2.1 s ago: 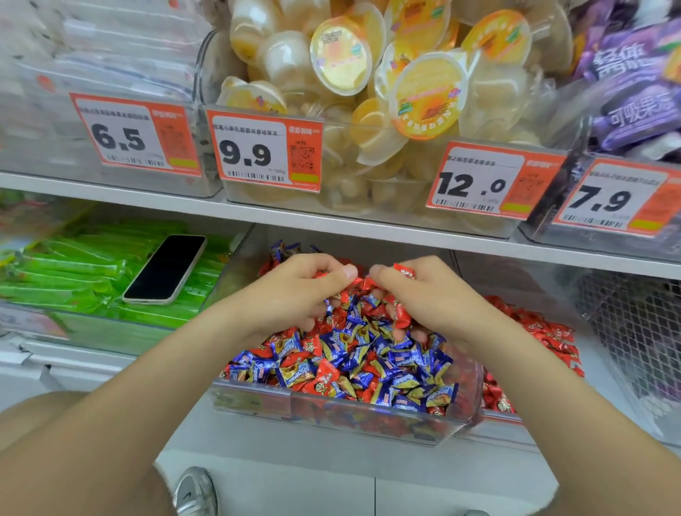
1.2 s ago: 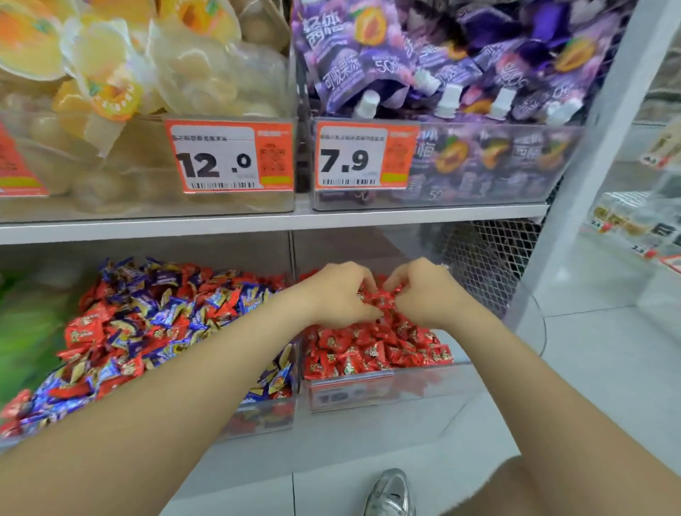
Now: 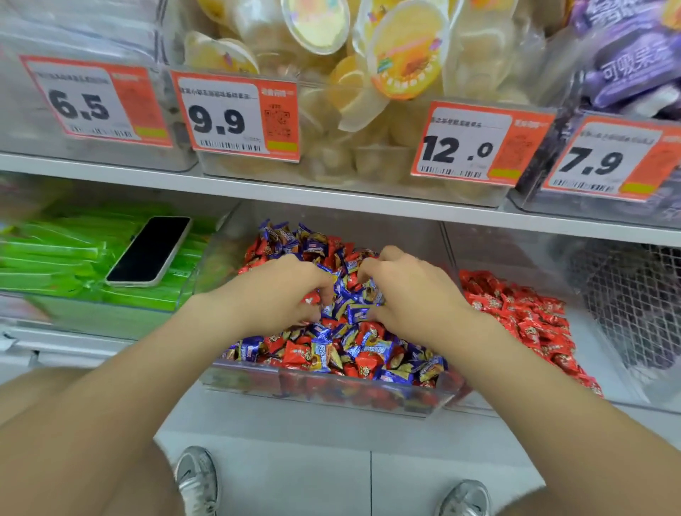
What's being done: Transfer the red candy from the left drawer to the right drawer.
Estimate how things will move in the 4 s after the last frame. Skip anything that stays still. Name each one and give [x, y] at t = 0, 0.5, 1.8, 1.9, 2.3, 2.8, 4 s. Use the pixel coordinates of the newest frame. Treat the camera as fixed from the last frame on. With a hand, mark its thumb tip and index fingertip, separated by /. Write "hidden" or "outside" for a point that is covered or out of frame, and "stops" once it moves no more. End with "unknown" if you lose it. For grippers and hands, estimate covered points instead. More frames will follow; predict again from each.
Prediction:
handful of red candies: hidden hidden [349, 299] [356, 279] [353, 265] [327, 281] [520, 304]
left hand: [321, 312]/[330, 304] [350, 360]/[362, 326] [320, 271]/[332, 273] [340, 264]/[350, 271] [356, 259]/[354, 274] [338, 291]/[318, 290] [529, 310]/[536, 305]
right hand: [365, 306]/[359, 275] [412, 315]/[393, 306] [362, 295]/[367, 294] [363, 279]/[366, 277] [366, 275]/[355, 260] [361, 377]/[383, 347] [522, 323]/[517, 305]

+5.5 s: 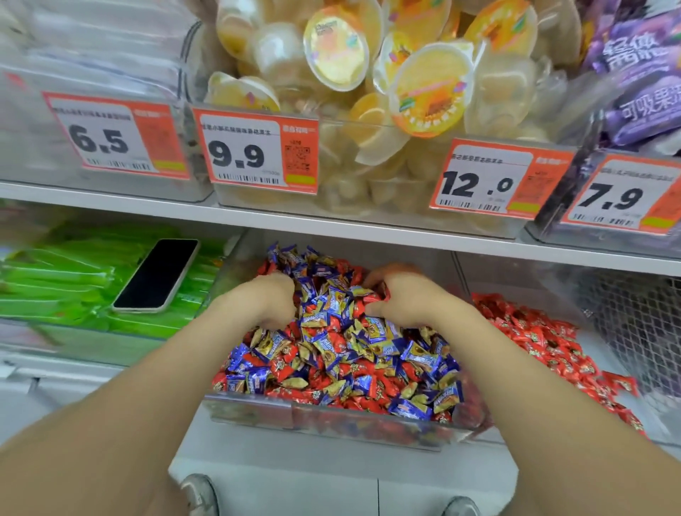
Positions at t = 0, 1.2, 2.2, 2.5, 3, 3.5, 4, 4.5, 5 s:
handful of red candies: [377, 295] [355, 314] [382, 323] [444, 325] [562, 340] hidden hidden hidden hidden
handful of red candies: hidden [320, 311] [308, 299] [334, 308] [551, 341] hidden hidden hidden hidden
left hand: [276, 305]/[273, 302] [339, 326]/[335, 318] [337, 299]/[328, 297] [362, 305]/[358, 312] [559, 360]/[572, 338] [383, 309]/[389, 310] [338, 306]/[342, 288] [344, 317]/[341, 315] [334, 311]/[338, 314]
right hand: [363, 309]/[365, 285] [333, 330]/[341, 311] [369, 320]/[357, 314] [420, 306]/[414, 318] [579, 331]/[549, 329] [451, 331]/[429, 327] [342, 313]/[343, 269] [391, 300]/[372, 298] [348, 343]/[346, 308]

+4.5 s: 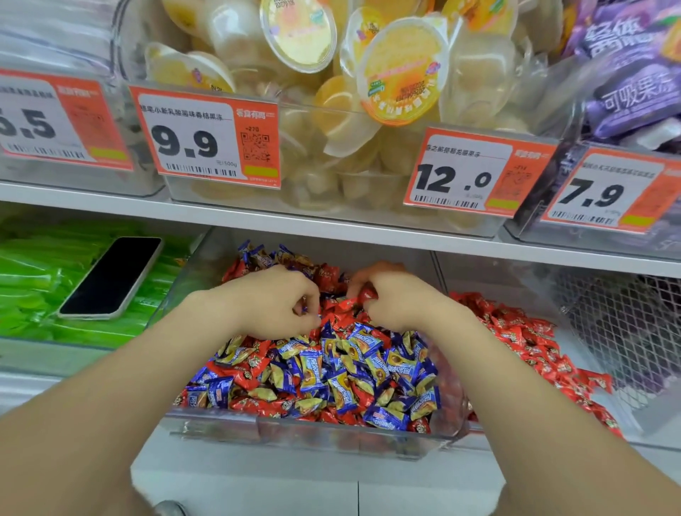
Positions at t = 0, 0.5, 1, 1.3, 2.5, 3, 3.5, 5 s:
handful of red candies: hidden [333, 322] [359, 298] [371, 294] [409, 317] [451, 313] [563, 345] hidden
handful of red candies: hidden hidden hidden [307, 331] [360, 314] [381, 315] [540, 334] hidden
left hand: [318, 320]/[315, 317] [308, 313]/[312, 317] [307, 324]/[314, 322] [312, 349]/[323, 322] [390, 329]/[387, 309] [403, 312]/[405, 314] [554, 345]/[554, 330] [358, 348]/[358, 324]
right hand: [368, 302]/[349, 299] [323, 348]/[322, 310] [332, 313]/[342, 304] [345, 301]/[350, 297] [388, 327]/[374, 305] [423, 308]/[410, 301] [536, 365]/[521, 339] [406, 312]/[380, 289]

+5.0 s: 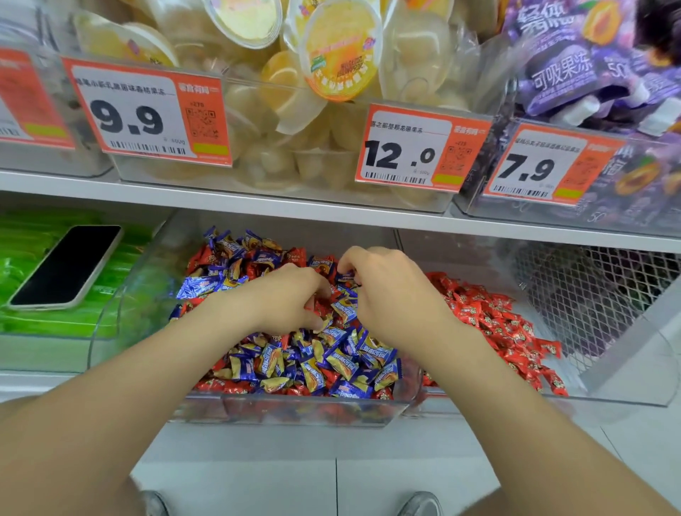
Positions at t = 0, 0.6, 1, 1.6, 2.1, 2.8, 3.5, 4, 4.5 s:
handful of red candies: hidden [303, 282] [285, 290] [230, 301] [222, 317] [225, 285] [217, 325] [286, 286] [485, 293]
handful of red candies: hidden hidden [331, 291] [313, 288] [297, 286] [284, 300] [272, 312] [328, 275] [505, 300]
left hand: [325, 326]/[325, 304] [306, 290]/[315, 276] [284, 276]/[300, 289] [231, 303]/[246, 318] [228, 360]/[239, 317] [241, 283]/[228, 293] [224, 350]/[224, 342] [318, 287]/[312, 296] [504, 295]/[495, 293]
right hand: [368, 289]/[343, 268] [340, 316]/[352, 304] [346, 281]/[327, 289] [270, 334]/[278, 323] [275, 300]/[295, 304] [268, 275]/[300, 305] [246, 327]/[258, 331] [315, 270]/[310, 299] [487, 308]/[479, 307]

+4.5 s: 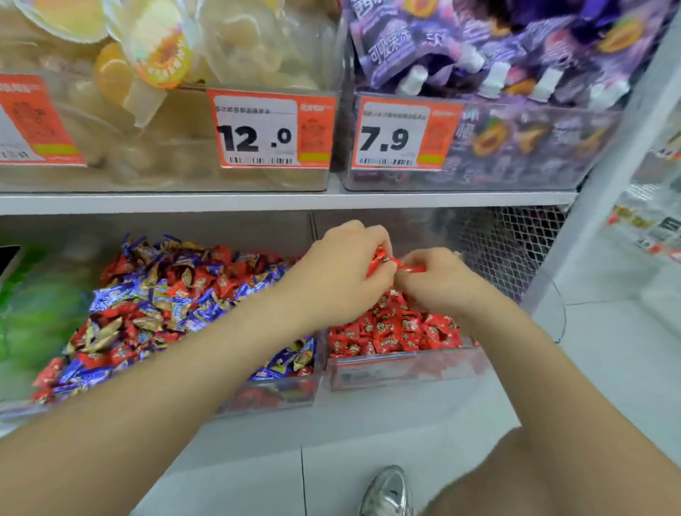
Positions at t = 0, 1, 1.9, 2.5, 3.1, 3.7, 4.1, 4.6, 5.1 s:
left hand: [394, 261]/[390, 261] [241, 362]/[235, 332] [205, 378]/[201, 338] [221, 385]/[245, 338] [194, 303]/[185, 285] [170, 263]/[177, 279] [109, 308]/[173, 282] [173, 351]/[169, 298] [150, 313]/[139, 299]
right hand: [394, 277]/[389, 278] [270, 365]/[256, 330] [247, 301]/[244, 280] [239, 311]/[236, 292] [241, 269]/[274, 267] [188, 280]/[213, 279] [197, 343]/[183, 285] [176, 314]/[178, 304] [228, 266]/[195, 285]

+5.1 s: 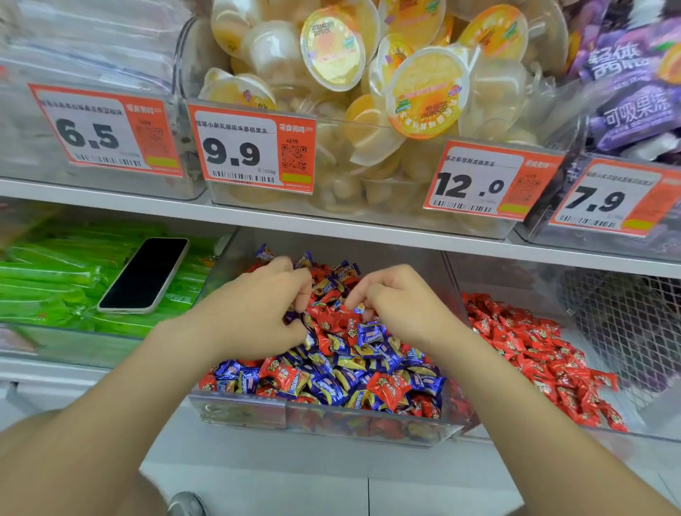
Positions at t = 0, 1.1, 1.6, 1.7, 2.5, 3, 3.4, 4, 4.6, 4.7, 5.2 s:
handful of red candies: hidden [292, 334] [283, 332] [283, 331] [286, 308] [302, 303] [330, 320] [323, 320] [403, 325] [440, 320] [537, 333]
handful of red candies: hidden hidden [409, 339] [408, 351] [352, 305] [328, 310] [362, 311] [382, 290] [473, 297] [515, 310] [559, 338]
left hand: [306, 326]/[302, 312] [283, 343]/[306, 348] [299, 361]/[281, 325] [295, 360]/[277, 326] [314, 274]/[297, 297] [294, 311]/[292, 325] [341, 340]/[339, 310] [310, 315]/[331, 307] [415, 328]/[428, 312] [452, 325]/[468, 313] [545, 359]/[556, 326]
right hand: [375, 293]/[346, 306] [376, 405]/[402, 389] [392, 351]/[416, 358] [378, 381]/[413, 364] [341, 305]/[343, 304] [326, 311]/[333, 321] [367, 311]/[398, 334] [381, 284]/[390, 314] [473, 294]/[486, 331] [506, 309]/[531, 342] [575, 325]/[545, 324]

